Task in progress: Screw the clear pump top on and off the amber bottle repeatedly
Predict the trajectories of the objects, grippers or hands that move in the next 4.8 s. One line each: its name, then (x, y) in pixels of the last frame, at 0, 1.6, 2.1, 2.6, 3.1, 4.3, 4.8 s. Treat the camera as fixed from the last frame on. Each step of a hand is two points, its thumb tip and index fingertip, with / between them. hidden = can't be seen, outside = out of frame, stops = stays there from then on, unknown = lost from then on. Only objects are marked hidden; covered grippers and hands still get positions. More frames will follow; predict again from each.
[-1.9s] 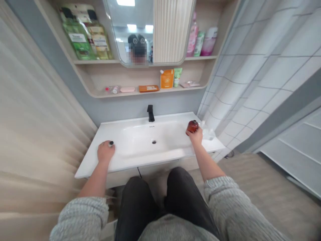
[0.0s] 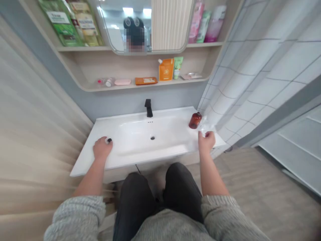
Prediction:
clear bottle: (207, 132) (155, 136) (153, 141) stops
left hand: (110, 141)/(106, 138) (109, 140)/(105, 137) (144, 140)/(142, 131) (151, 140)/(148, 132) stops
right hand: (199, 131)/(205, 132) (152, 142)/(156, 133) (152, 146)/(152, 136) stops

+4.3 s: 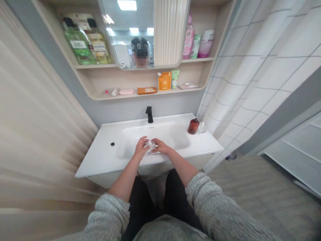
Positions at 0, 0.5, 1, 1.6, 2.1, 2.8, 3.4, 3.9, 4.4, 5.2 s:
clear pump top: (148, 143) (148, 144) (148, 143) (148, 143) (148, 144) (147, 141) (147, 138) (143, 137) (126, 143) (98, 152)
left hand: (150, 146)/(147, 138) (150, 146)/(147, 138) (151, 147)/(147, 139) (151, 147)/(148, 138) (150, 147)/(148, 139) (149, 143)/(150, 137) (148, 139)/(149, 133) (144, 139)/(143, 134) unknown

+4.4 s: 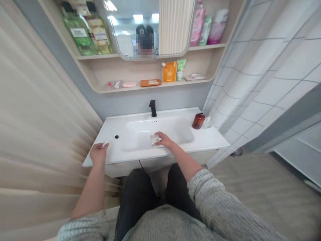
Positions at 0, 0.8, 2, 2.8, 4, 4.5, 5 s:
amber bottle: (199, 121) (199, 121) (199, 121) (198, 120) (162, 134) (160, 137) (160, 137)
clear bottle: (155, 139) (155, 139) (150, 138) stops
clear pump top: (129, 136) (103, 144) stops
right hand: (155, 145)/(155, 136) (155, 145)/(155, 136) (157, 135)/(159, 129) (196, 120)/(206, 114) (159, 139)/(162, 128) (157, 143)/(159, 133) unknown

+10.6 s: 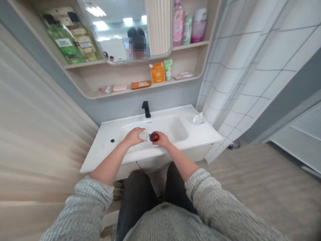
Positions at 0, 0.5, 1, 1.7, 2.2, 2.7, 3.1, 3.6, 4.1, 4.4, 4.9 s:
clear bottle: (143, 136) (144, 135) (144, 135) (144, 135) (145, 134) (145, 133) (146, 132) (146, 131) stops
left hand: (145, 140)/(146, 130) (144, 140)/(146, 130) (144, 140)/(146, 130) (144, 140)/(147, 130) (143, 138)/(146, 127) (144, 137)/(147, 126) (144, 136)/(148, 126) (144, 136)/(149, 126) stops

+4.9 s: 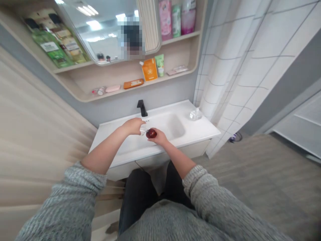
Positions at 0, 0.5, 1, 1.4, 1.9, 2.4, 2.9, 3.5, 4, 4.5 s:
clear bottle: (144, 129) (144, 129) (145, 128) (146, 127) (146, 127) (147, 127) (147, 126) (147, 127) (144, 129) (131, 140)
left hand: (140, 133)/(146, 125) (140, 132)/(146, 126) (142, 130)/(147, 126) (143, 129)/(148, 125) (143, 128)/(148, 125) (143, 128)/(149, 125) (143, 128)/(149, 125) (144, 128)/(149, 125) (142, 131)/(148, 124) (136, 142)/(129, 138)

